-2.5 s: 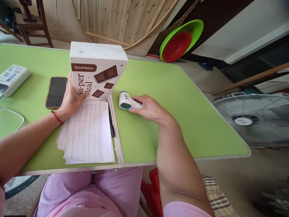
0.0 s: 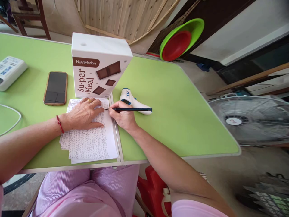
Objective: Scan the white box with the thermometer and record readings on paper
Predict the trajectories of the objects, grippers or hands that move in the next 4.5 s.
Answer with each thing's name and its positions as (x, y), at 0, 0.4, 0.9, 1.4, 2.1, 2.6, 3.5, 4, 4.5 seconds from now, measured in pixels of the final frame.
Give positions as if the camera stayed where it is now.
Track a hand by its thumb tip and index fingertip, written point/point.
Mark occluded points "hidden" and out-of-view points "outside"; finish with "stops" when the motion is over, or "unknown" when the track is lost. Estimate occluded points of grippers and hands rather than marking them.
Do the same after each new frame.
black pen: (129, 109) (131, 108) (130, 109) (131, 108) (132, 108) (132, 108) (133, 108) (132, 108) (136, 108)
right hand: (108, 109)/(110, 111) (110, 108)/(111, 110) (110, 109)/(112, 111) (111, 108)/(113, 110) (112, 108)/(114, 110) (111, 108)/(114, 110) (112, 108)/(114, 110) (112, 108)/(114, 110) (114, 106)/(115, 108)

